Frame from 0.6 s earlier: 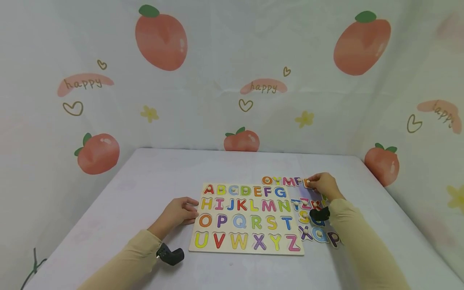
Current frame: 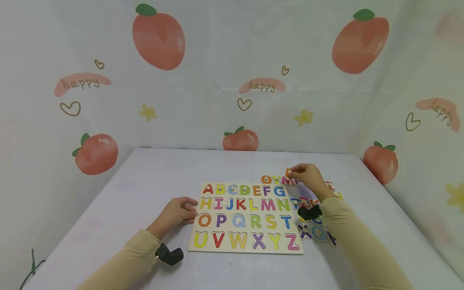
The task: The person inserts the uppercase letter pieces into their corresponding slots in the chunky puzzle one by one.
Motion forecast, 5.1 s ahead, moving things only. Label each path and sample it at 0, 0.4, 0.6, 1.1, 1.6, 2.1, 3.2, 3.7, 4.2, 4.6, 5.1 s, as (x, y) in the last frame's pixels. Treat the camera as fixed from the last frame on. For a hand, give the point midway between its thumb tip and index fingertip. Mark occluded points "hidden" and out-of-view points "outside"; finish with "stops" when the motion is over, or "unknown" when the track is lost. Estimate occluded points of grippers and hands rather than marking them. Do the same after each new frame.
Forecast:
orange letter E piece: (289, 173) (267, 180) (264, 184) (257, 189) stops
purple letter F piece: (296, 182) (296, 182) (296, 182) (296, 182) (296, 182) (296, 182) (296, 182) (297, 180) (298, 180) (293, 171) (277, 180)
right hand: (288, 174) (269, 180) (263, 184) (255, 190) (255, 192) (261, 184) (297, 177) (296, 181) (298, 180) (291, 171) (276, 180)

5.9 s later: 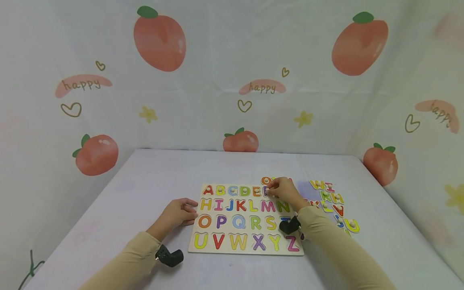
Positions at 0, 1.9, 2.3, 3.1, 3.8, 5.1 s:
blue letter G piece: (316, 220) (316, 220) (316, 220) (316, 218) (317, 212) (279, 189)
right hand: (266, 192) (303, 186) (314, 204) (314, 222) (315, 214) (276, 190)

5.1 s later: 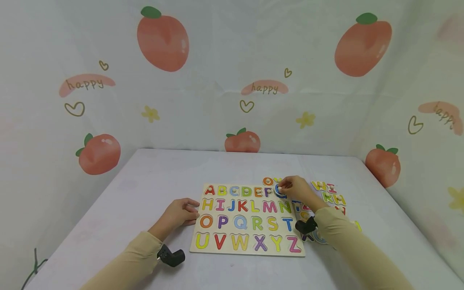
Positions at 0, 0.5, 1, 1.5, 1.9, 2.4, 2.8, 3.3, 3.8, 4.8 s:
yellow letter H piece: (339, 200) (339, 200) (339, 200) (339, 200) (339, 200) (339, 200) (339, 200) (339, 200) (335, 193) (252, 182)
right hand: (278, 190) (278, 194) (278, 195) (282, 187) (308, 182) (334, 183) unknown

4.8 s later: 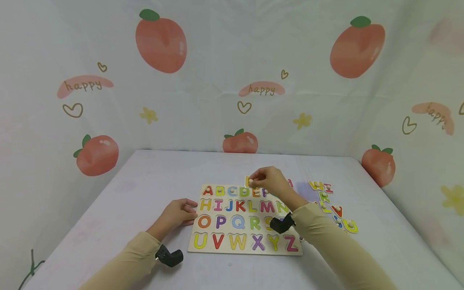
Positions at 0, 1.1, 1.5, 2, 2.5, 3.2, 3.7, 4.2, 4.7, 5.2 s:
yellow letter H piece: (249, 181) (205, 203) stops
right hand: (248, 184) (202, 205) (201, 206) (203, 204) (238, 188) (302, 184) (314, 192) (328, 203) (339, 197) (333, 178)

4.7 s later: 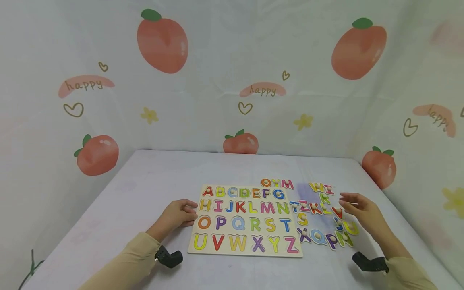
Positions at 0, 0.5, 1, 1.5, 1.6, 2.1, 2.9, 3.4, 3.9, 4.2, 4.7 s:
pink letter I piece: (328, 190) (328, 190) (329, 189) (329, 188) (330, 189) (316, 173) (237, 191) (219, 203) stops
right hand: (340, 199) (334, 180) (327, 189) (328, 191) (329, 190) (314, 173) (234, 190) (217, 203) (214, 208) (214, 208) (222, 199)

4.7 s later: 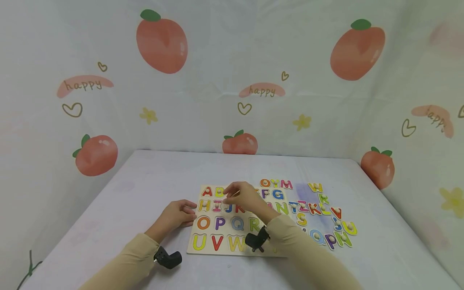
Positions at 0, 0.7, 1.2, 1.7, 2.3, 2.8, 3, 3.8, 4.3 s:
blue letter J piece: (337, 225) (337, 225) (337, 225) (337, 225) (337, 225) (337, 222) (331, 211) (272, 191) (241, 195)
right hand: (222, 200) (279, 183) (315, 199) (338, 218) (337, 225) (336, 222) (330, 214) (272, 195) (240, 197)

